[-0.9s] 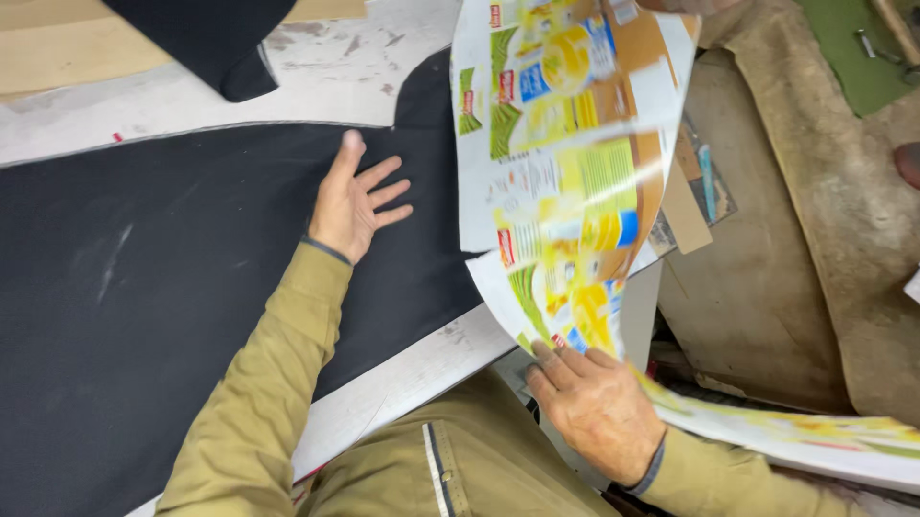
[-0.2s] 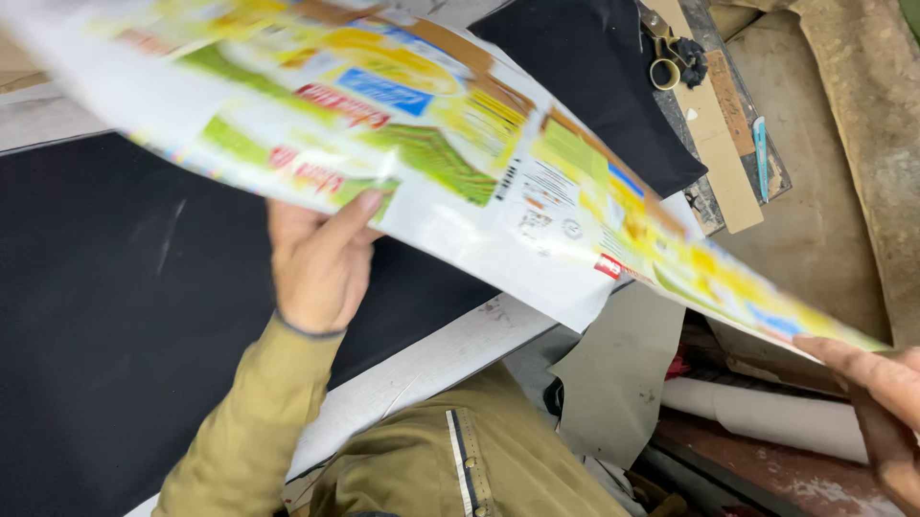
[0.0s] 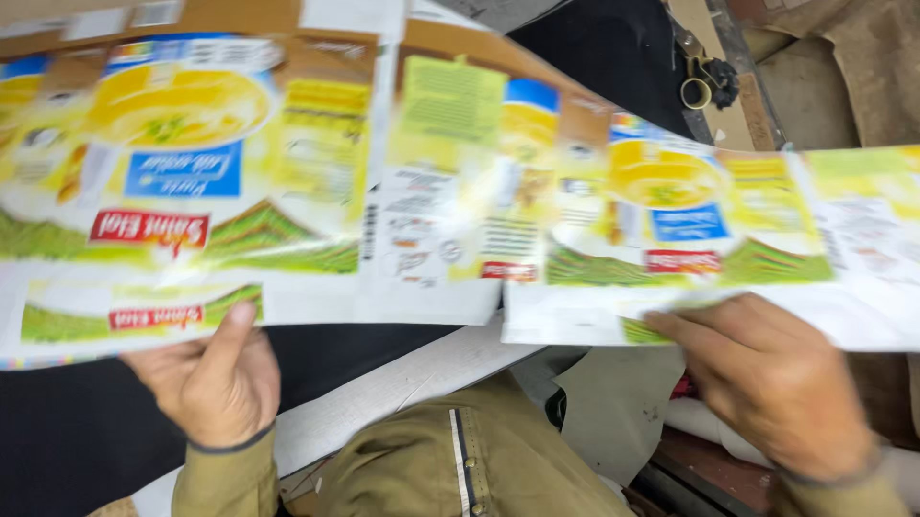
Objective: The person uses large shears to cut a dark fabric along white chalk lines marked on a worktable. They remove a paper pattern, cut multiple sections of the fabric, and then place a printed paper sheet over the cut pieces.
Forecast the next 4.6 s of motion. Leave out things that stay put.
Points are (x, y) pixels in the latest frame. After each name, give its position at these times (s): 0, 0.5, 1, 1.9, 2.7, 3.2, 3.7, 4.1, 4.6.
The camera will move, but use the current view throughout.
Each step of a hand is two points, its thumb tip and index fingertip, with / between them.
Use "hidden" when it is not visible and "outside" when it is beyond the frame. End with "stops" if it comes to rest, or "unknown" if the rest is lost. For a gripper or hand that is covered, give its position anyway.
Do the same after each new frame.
printed paper pattern sheet: (460, 201) (330, 255) (310, 230) (312, 231) (318, 222) (308, 229) (316, 227) stops
left hand: (258, 310)/(150, 274) (144, 434)/(51, 449) (105, 406)/(41, 428) (122, 419)/(31, 423) (118, 388)/(26, 394) (110, 411)/(31, 412) (155, 374)/(132, 366) (150, 385)/(131, 379) (164, 394)/(98, 387)
right hand: (693, 351)/(667, 320) (497, 269)/(479, 257) (504, 248)/(497, 208) (617, 170)/(633, 152) (622, 175)/(627, 160) (625, 166)/(643, 140) (630, 171)/(651, 138) (637, 169)/(652, 136) (638, 164)/(651, 133)

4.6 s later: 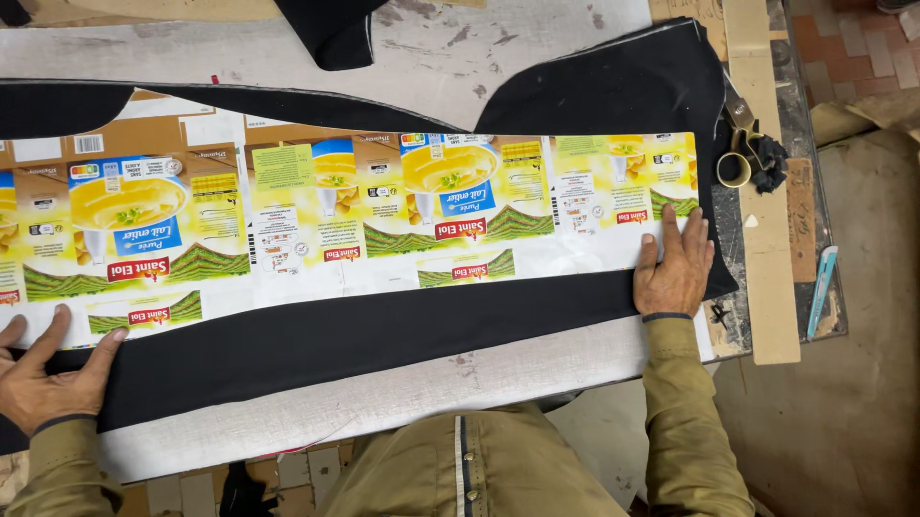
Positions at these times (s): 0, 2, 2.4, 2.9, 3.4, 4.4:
left hand: (122, 338)/(63, 316) (137, 338)/(88, 320) (125, 343)/(68, 320) unknown
right hand: (646, 237)/(670, 208) (644, 234)/(671, 204) (642, 234)/(668, 205) (646, 236)/(672, 207) (647, 236)/(674, 207) (760, 234)/(763, 220)

